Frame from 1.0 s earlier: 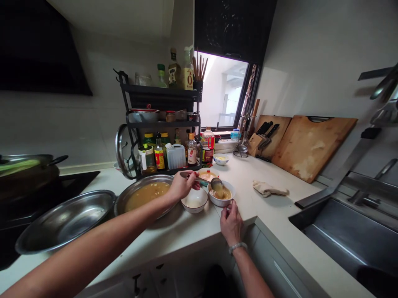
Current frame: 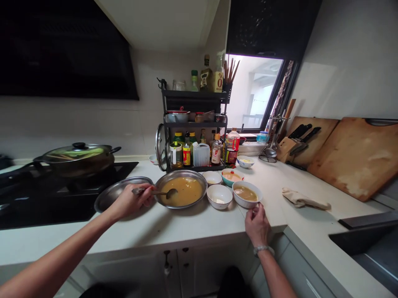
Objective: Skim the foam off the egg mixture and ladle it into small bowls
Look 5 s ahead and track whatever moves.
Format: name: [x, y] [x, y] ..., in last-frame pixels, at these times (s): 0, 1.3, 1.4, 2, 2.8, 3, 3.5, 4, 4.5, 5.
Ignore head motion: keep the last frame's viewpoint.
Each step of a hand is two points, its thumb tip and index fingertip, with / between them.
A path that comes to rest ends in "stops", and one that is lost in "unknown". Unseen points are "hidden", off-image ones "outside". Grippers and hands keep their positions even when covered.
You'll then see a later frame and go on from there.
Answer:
small steel ladle: [158, 193] [192, 179] [211, 176] [236, 183] [193, 195] [191, 189] [202, 190] [195, 184] [194, 190] [207, 182]
left hand: [155, 193]/[156, 193] [179, 167]/[181, 165] [193, 166]/[197, 165] [233, 181]/[234, 187] [196, 196]/[196, 198] [188, 178]/[192, 176] [156, 191]/[156, 203] stops
right hand: [251, 209]/[257, 202] [251, 209]/[255, 202] [251, 210]/[255, 202] [252, 210]/[255, 201] [191, 200]/[191, 179] [193, 185]/[190, 180] [201, 185]/[201, 189] [202, 181]/[204, 181] [203, 183]/[206, 185] [216, 175]/[221, 175]

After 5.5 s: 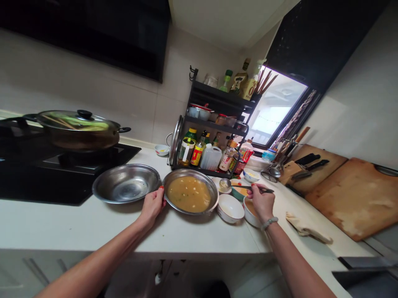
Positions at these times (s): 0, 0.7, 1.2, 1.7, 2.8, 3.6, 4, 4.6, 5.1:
small steel ladle: [243, 186] [205, 194] [201, 194] [218, 191] [215, 191] [219, 195] [239, 185] [228, 187] [208, 200]
right hand: [251, 181]/[252, 184] [214, 194]/[212, 194] [216, 188]/[217, 189] [232, 185]/[234, 188] [223, 196]/[221, 194] [235, 188]/[238, 191] [253, 181]/[257, 184] [238, 193]/[236, 191] [217, 193]/[217, 195]

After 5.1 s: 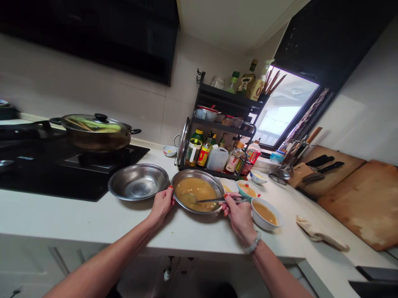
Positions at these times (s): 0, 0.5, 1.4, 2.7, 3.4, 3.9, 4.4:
small steel ladle: [215, 200] [225, 196] [249, 189] [224, 195] [244, 188] [246, 189] [219, 190]
right hand: [224, 193]/[225, 196] [240, 190]/[242, 194] [256, 188]/[256, 188] [238, 191]/[239, 194] [259, 186]/[262, 188] [253, 194]/[252, 192] [224, 192]/[223, 191]

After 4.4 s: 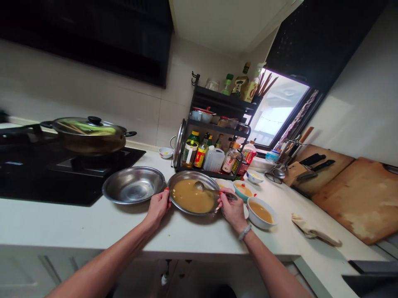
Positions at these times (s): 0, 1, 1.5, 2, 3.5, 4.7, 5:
small steel ladle: [215, 190] [228, 190] [251, 184] [245, 187] [234, 191] [213, 195] [210, 195]
right hand: [220, 193]/[220, 191] [242, 188]/[246, 189] [263, 182]/[267, 185] [249, 192]/[249, 189] [248, 189]/[252, 190] [221, 195]/[221, 195] [220, 191]/[221, 193]

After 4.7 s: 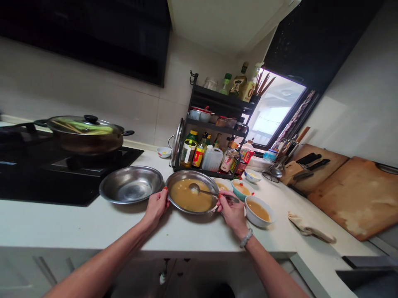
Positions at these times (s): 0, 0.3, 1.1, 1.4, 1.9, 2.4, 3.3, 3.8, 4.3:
small steel ladle: [211, 194] [208, 194] [223, 192] [241, 186] [244, 186] [221, 197] [227, 194] [245, 187] [231, 188]
right hand: [219, 194]/[219, 194] [218, 190]/[220, 192] [238, 189]/[240, 191] [254, 183]/[257, 186] [248, 192]/[247, 189] [230, 199]/[229, 198] [242, 190]/[244, 192] [254, 184]/[257, 187] [243, 193]/[242, 191]

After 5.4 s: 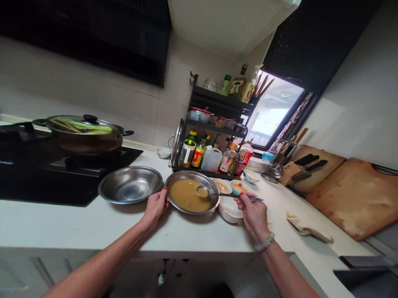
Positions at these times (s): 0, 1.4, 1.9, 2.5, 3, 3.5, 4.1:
small steel ladle: [224, 195] [225, 193] [220, 198] [233, 189] [242, 188] [229, 191] [219, 200]
right hand: [239, 191]/[242, 193] [236, 195]/[235, 194] [234, 194]/[235, 196] [249, 188]/[251, 189] [249, 187]/[250, 188] [239, 195]/[239, 192] [234, 196]/[236, 198]

